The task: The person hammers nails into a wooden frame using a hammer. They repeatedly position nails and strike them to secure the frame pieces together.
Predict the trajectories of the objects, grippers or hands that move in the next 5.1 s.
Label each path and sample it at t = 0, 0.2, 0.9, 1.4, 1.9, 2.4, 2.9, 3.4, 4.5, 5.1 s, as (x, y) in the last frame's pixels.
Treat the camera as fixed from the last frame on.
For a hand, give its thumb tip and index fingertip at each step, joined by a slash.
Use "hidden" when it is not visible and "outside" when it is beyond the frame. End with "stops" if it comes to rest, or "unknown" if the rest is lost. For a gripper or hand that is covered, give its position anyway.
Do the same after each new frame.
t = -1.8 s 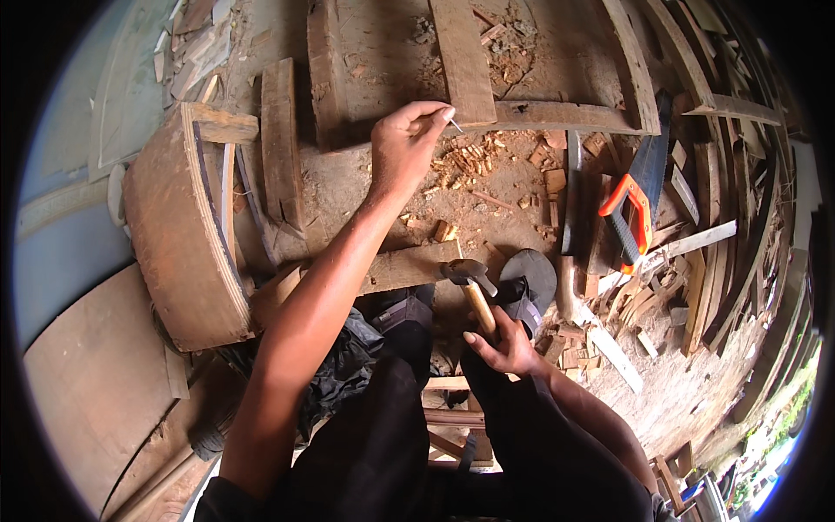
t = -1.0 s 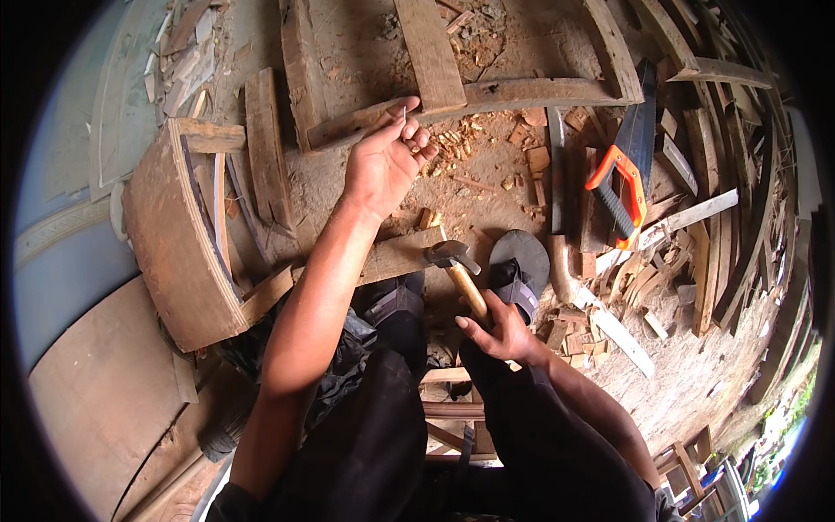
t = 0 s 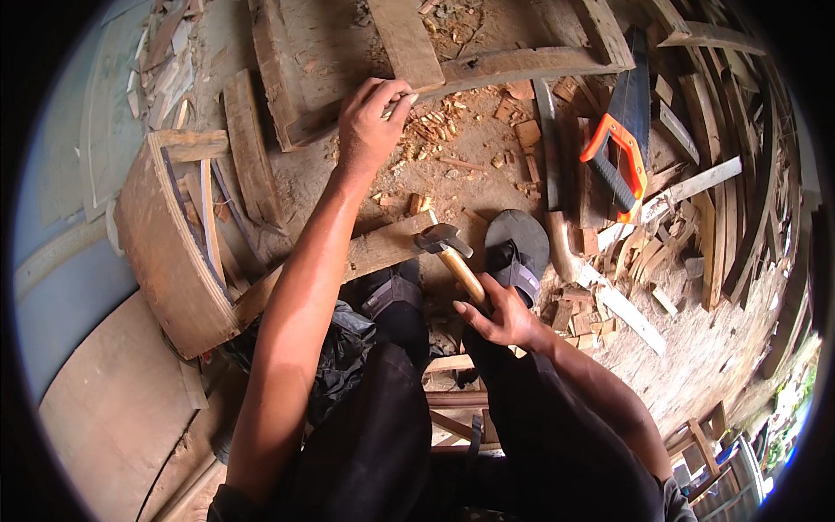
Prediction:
claw hammer with wooden handle: (458, 266) (453, 274) (450, 267) (451, 265) (454, 264) (455, 264) (494, 179) (443, 80) (446, 71) (474, 103)
small metal nail: (395, 102) (391, 105) hidden hidden (393, 81) (397, 83) (403, 77) (415, 73) (414, 79) hidden
left hand: (408, 97)/(406, 87) (405, 96)/(399, 93) (403, 96)/(388, 82) (401, 89)/(395, 79) (392, 69)/(387, 69) (397, 70)/(391, 68) (405, 74)/(397, 69) (411, 78)/(405, 70) (408, 80)/(403, 72) (387, 27)/(385, 57)
right hand: (460, 310)/(471, 288) (460, 312)/(470, 290) (458, 310)/(467, 293) (459, 311)/(471, 293) (460, 310)/(472, 291) (460, 309)/(470, 287) (487, 232)/(484, 223) (465, 138)/(479, 127) (464, 141)/(479, 127) (478, 165)/(491, 159)

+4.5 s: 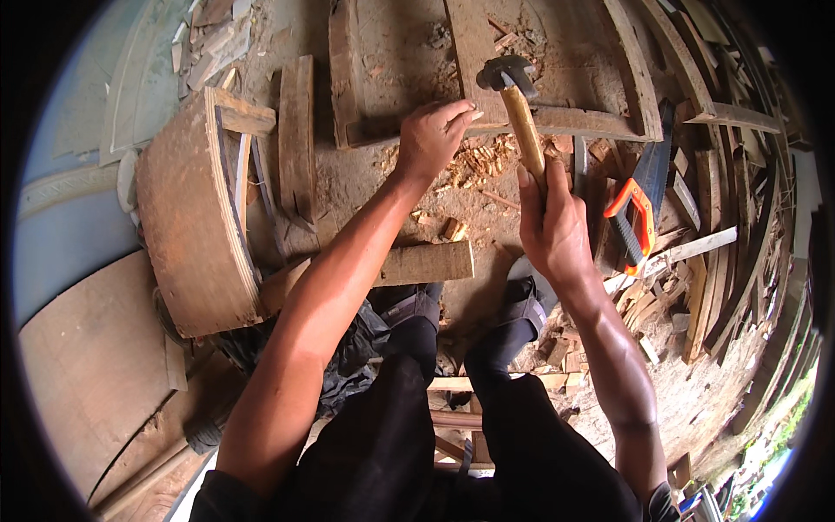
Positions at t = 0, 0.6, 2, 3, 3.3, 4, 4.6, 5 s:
claw hammer with wooden handle: (519, 117) (534, 151) (557, 145) (556, 147) (533, 149) (531, 148) stops
left hand: (474, 113)/(470, 104) (463, 57)/(448, 84) (473, 70)/(460, 92) (469, 65)/(459, 106) (470, 65)/(458, 107) (470, 69)/(459, 94) (476, 76)/(461, 95) (471, 69)/(460, 93)
right hand: (521, 182)/(534, 173) (529, 206)/(537, 203) (521, 200)/(537, 177) (520, 203)/(530, 192) (521, 205)/(528, 194) (519, 200)/(525, 199) (525, 197)/(525, 193) (518, 198)/(524, 201)

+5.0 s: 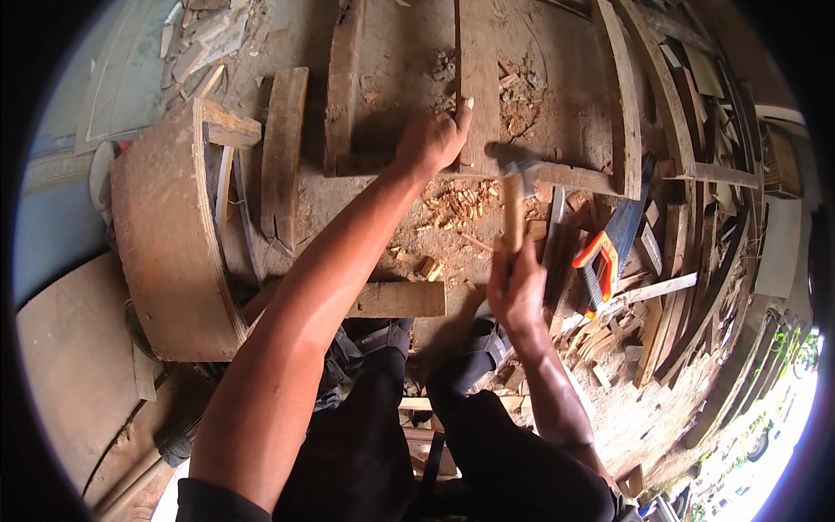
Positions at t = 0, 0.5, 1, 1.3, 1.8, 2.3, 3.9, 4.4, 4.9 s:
claw hammer with wooden handle: (513, 198) (566, 245) (507, 202) (502, 207) (567, 224) (510, 219) (535, 233) (496, 188) (488, 277)
left hand: (470, 107)/(452, 126) (461, 121)/(452, 104) (472, 112)/(455, 112) (473, 111)/(454, 130) (468, 115)/(450, 123) (484, 105)/(449, 142) (478, 108)/(454, 124) (481, 105)/(455, 116) (376, 265)/(386, 259)
right hand: (499, 249)/(503, 250) (506, 261)/(505, 256) (492, 254)/(501, 251) (495, 250)/(500, 249) (514, 254)/(513, 257) (496, 256)/(501, 253) (501, 252)/(511, 244) (497, 238)/(506, 243) (457, 318)/(465, 325)

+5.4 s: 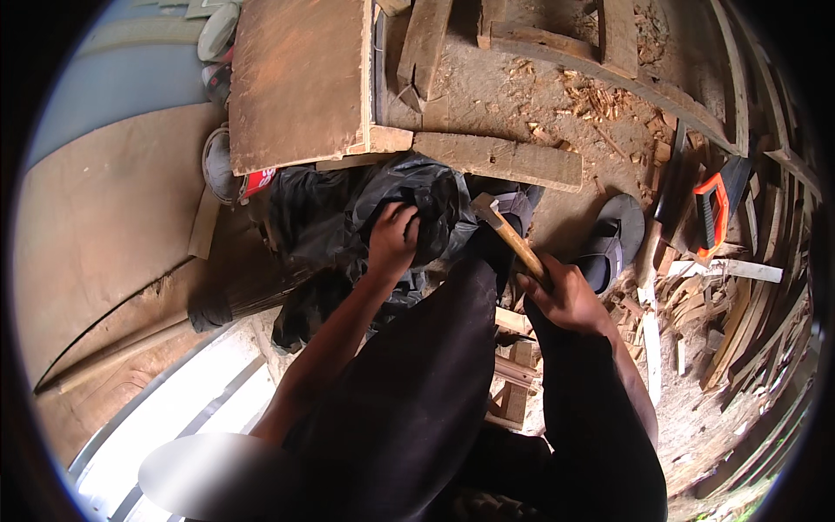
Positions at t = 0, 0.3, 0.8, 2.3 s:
claw hammer with wooden handle: (506, 232) (523, 226) (527, 224) (654, 166)
left hand: (413, 220)/(414, 210) (409, 225)/(414, 210) (404, 222)/(407, 209) (516, 130)/(508, 123)
right hand: (525, 279)/(535, 272) (531, 277)/(543, 270) (534, 276)/(546, 267) (632, 196)/(625, 215)

